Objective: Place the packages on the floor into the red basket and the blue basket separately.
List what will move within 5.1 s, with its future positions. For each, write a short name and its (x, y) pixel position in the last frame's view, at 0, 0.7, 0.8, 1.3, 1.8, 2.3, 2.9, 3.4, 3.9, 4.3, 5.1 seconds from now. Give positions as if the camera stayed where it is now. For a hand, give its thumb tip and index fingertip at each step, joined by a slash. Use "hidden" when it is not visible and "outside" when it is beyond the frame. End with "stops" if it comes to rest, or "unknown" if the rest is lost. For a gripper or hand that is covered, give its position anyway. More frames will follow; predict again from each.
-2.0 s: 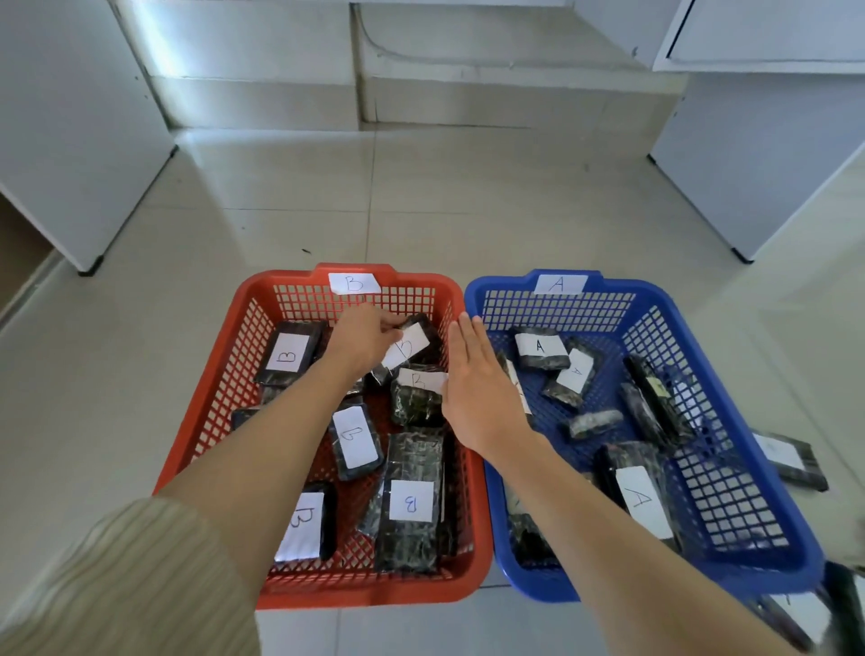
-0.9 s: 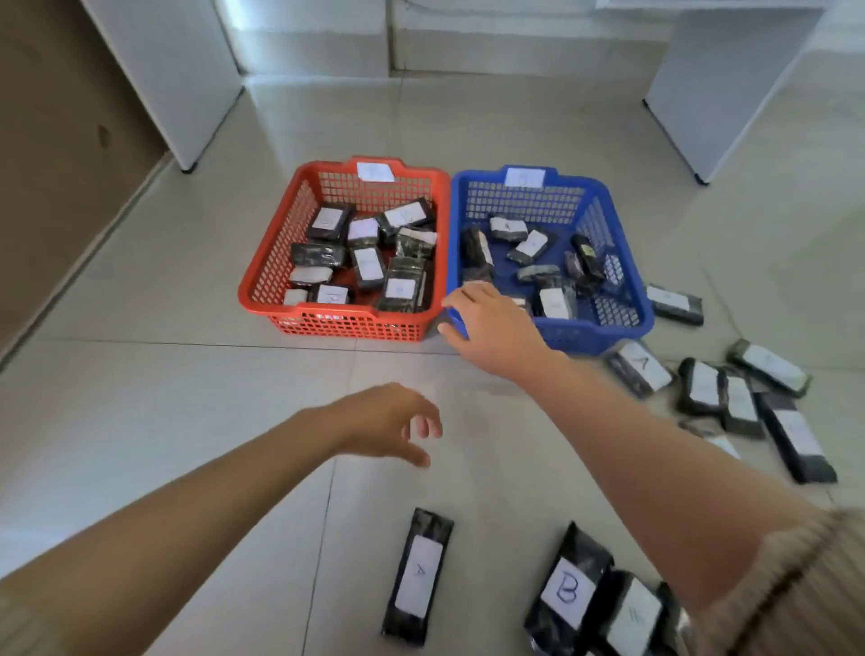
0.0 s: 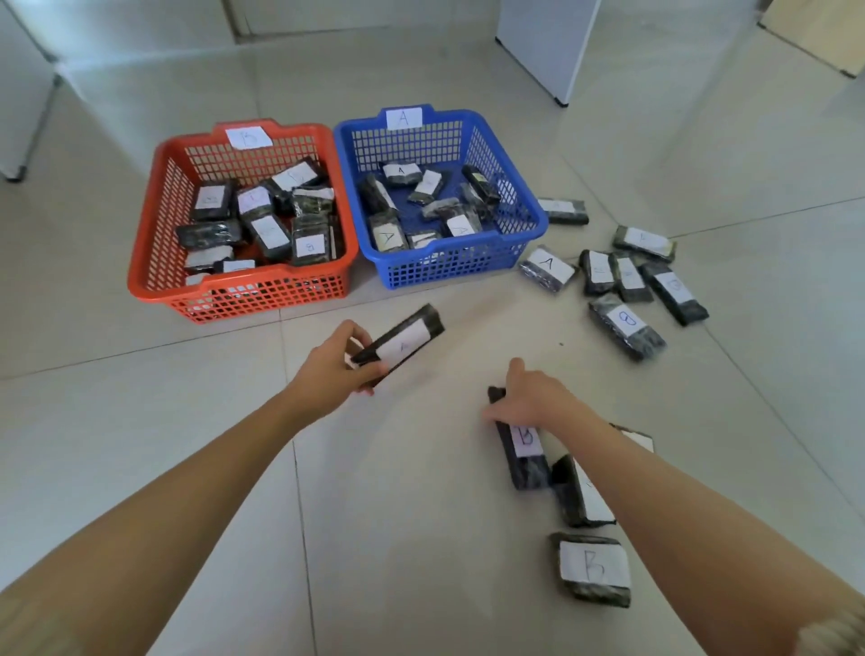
long black package labeled A: (400, 344) (172, 213) (175, 219) (186, 217) (302, 183) (447, 182) (495, 233) (496, 226) stops
black package with bold blue B: (522, 438) (304, 215) (287, 222) (283, 264) (276, 257) (267, 248) stops
small black package labeled B: (587, 491) (587, 491) (587, 491) (587, 491) (587, 491) (587, 491) (587, 491) (587, 491) (588, 491) (520, 354) (197, 247)
small black package with green A: (635, 441) (635, 441) (635, 441) (635, 441) (635, 441) (635, 441) (635, 441) (635, 441) (637, 455) (602, 385) (282, 215)
left hand: (386, 363)/(368, 350) (152, 220)/(135, 223) (151, 226)/(134, 226) (156, 230)/(141, 228) (275, 190)/(264, 186) (421, 178)/(408, 168) (497, 214)/(496, 197) (515, 199)/(511, 192) (587, 516)/(615, 482) (522, 371)/(515, 338) (202, 252)/(173, 235)
right hand: (483, 411)/(513, 378) (271, 155)/(296, 168) (250, 177)/(278, 178) (229, 242)/(275, 212) (439, 218)/(451, 203) (536, 227)/(539, 214) (534, 225)/(544, 206) (551, 249)/(564, 235) (609, 437)/(640, 434) (587, 380)/(604, 364) (269, 225)/(285, 181)

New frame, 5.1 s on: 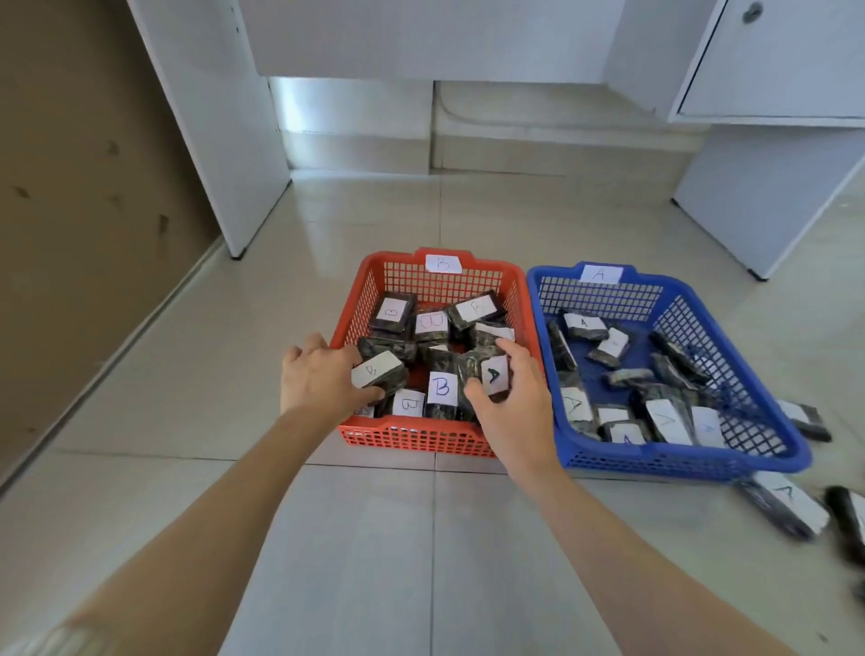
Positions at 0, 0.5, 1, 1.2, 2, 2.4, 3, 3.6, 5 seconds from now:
small black package labeled B: (377, 369) (369, 378) (364, 388) stops
small black package with green A: (492, 375) (519, 378) (641, 367) (599, 369) (605, 381) stops
wide black package labeled B: outside outside outside outside outside outside outside (671, 318) (331, 296)
plastic-wrapped black package with blue B: outside outside outside outside outside outside outside (778, 336) (389, 298)
left hand: (385, 379)/(360, 353) (403, 381)/(348, 370) (566, 376)/(537, 335) (563, 377)/(539, 336) (726, 553)/(711, 507) outside outside (683, 339)/(658, 298) (341, 298)/(315, 291)
right hand: (469, 377)/(496, 334) (495, 379)/(522, 334) (630, 379)/(643, 345) (603, 384)/(596, 351) outside/(831, 608) outside outside (775, 360)/(824, 324) (382, 298)/(394, 299)

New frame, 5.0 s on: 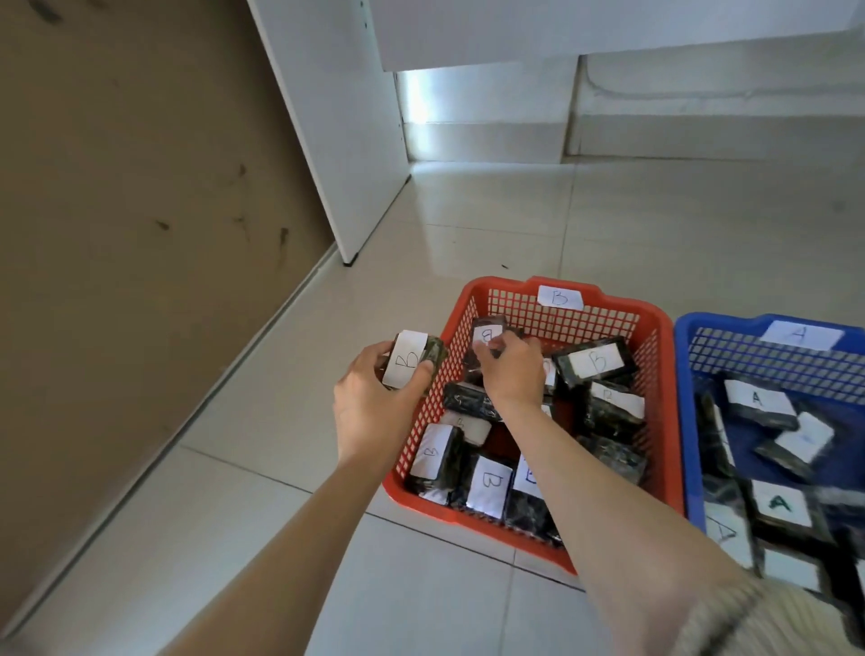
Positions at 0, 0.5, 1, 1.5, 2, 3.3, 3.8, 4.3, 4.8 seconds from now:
wide black package labeled B: (411, 360) (478, 356) (486, 428) (492, 434) (492, 428) hidden (492, 427) stops
flat long black package labeled A: hidden hidden hidden hidden hidden outside outside (755, 421) (828, 415)
left hand: (425, 356)/(399, 340) (494, 361)/(463, 335) (423, 399)/(416, 397) (423, 399)/(415, 400) (424, 394)/(409, 381) outside outside (772, 463)/(734, 385) (834, 433)/(831, 378)
right hand: (478, 340)/(493, 339) (491, 333)/(484, 333) (467, 393)/(459, 396) (476, 449)/(475, 395) (488, 425)/(485, 371) outside outside outside outside

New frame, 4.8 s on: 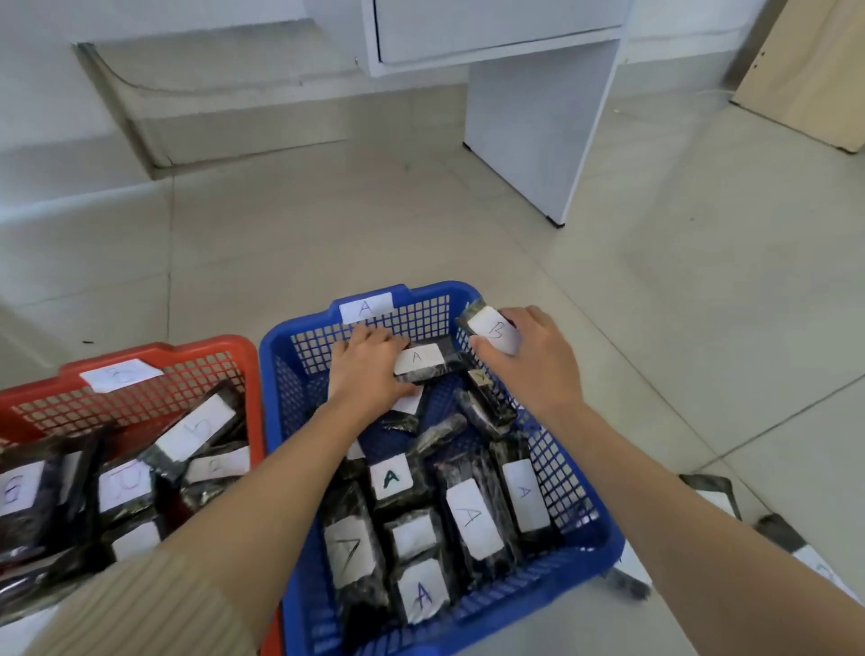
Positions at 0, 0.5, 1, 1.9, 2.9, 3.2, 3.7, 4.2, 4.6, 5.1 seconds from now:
olive-black package labeled B: (492, 329) (464, 336) (163, 415) (127, 421) stops
flat black package labeled B: hidden hidden hidden hidden (696, 540) (614, 455) (19, 525) (87, 489) stops
long black package labeled B: (811, 561) (811, 561) hidden hidden (810, 570) (728, 448) (243, 430) (134, 432) (51, 479) (35, 508)
left hand: (421, 378)/(407, 331) (388, 362)/(368, 331) outside (167, 437)/(151, 409) (719, 517)/(686, 487) (597, 417)/(573, 403) outside outside outside outside
right hand: (474, 331)/(497, 310) (446, 346)/(468, 311) (139, 435)/(157, 377) (294, 422)/(326, 400) (806, 603)/(802, 529) (713, 477)/(734, 414) (226, 471)/(247, 391) (116, 457)/(139, 405) (20, 492)/(71, 435) (125, 468)/(162, 436)

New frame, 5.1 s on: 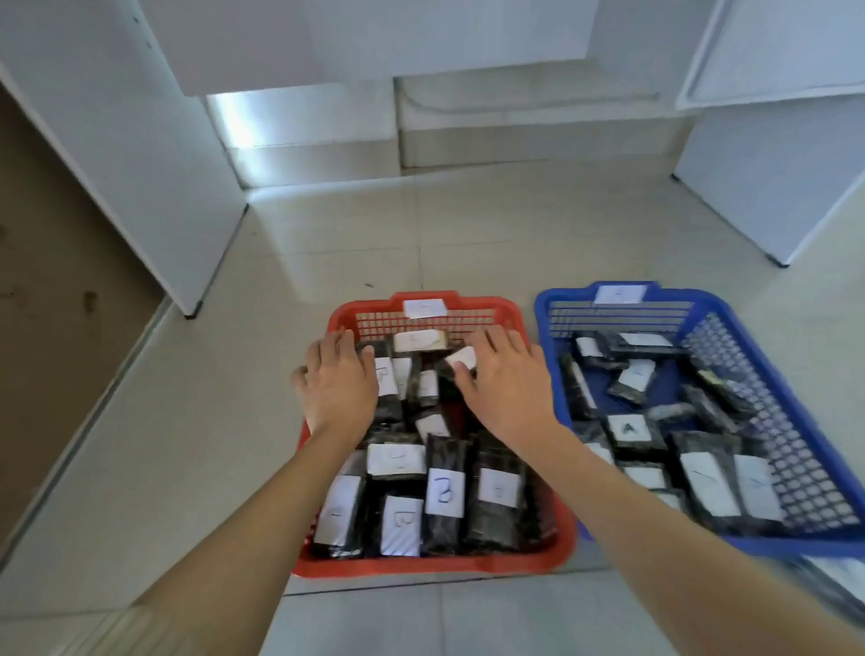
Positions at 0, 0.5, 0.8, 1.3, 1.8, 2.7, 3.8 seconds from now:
flat black package labeled A: outside outside outside outside outside (677, 342) (617, 393)
wide black package labeled A: (834, 584) (834, 584) (829, 555) outside outside (576, 339) (577, 335)
left hand: (363, 346)/(347, 332) outside/(842, 481) (849, 643)/outside outside outside (593, 355)/(581, 312) (554, 333)/(532, 300)
right hand: (461, 364)/(476, 351) outside outside outside outside (690, 353)/(695, 331) (753, 322)/(755, 320)

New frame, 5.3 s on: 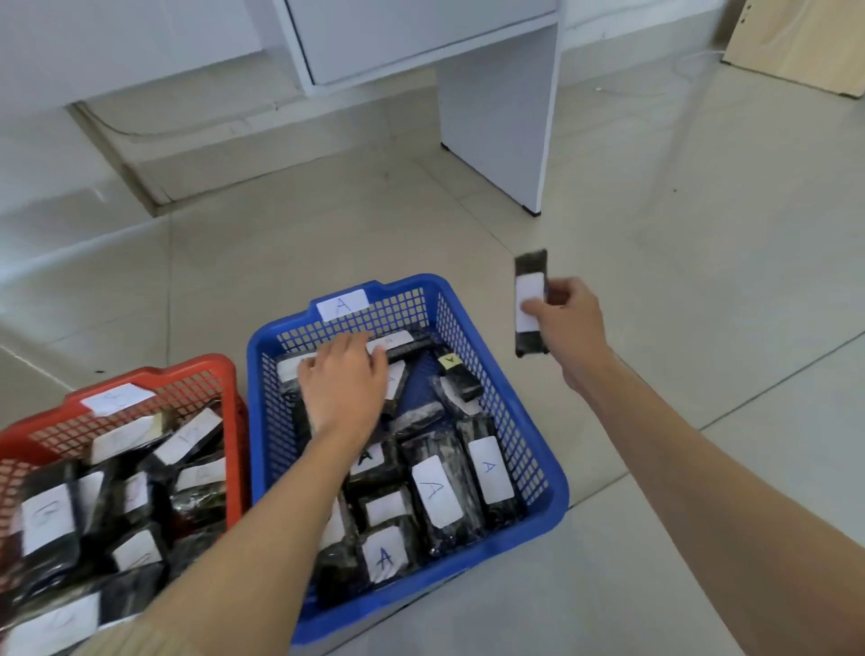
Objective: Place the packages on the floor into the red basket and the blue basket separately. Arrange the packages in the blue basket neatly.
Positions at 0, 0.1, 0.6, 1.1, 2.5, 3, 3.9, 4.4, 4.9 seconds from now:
flat long black package labeled A: (393, 345) (393, 345) (393, 345) (393, 345) (385, 326) (437, 287) (452, 274) (466, 268) (455, 280)
slim black package labeled A: (531, 303) (467, 306) (356, 419) (355, 418) (350, 424) (350, 424) (350, 424) (350, 424) hidden
black package with yellow label: (456, 371) (456, 371) (456, 371) (456, 371) (456, 371) (456, 371) (456, 371) (369, 347) (339, 419)
small black package labeled A: (393, 383) (393, 383) (393, 383) (393, 383) (393, 383) (395, 370) (289, 376) stops
left hand: (374, 343)/(366, 342) (317, 367)/(303, 346) (262, 401)/(240, 372) (260, 401)/(239, 370) (312, 380)/(313, 368) (413, 381)/(388, 346) (445, 356)/(420, 343) (368, 320)/(347, 302) (423, 358)/(407, 334)
right hand: (525, 302)/(537, 286) (462, 307)/(469, 287) (339, 408)/(356, 394) (328, 409)/(356, 400) (381, 354)/(389, 320) (416, 286)/(438, 288) (433, 265)/(453, 269) (451, 254)/(465, 266) (433, 267)/(460, 270)

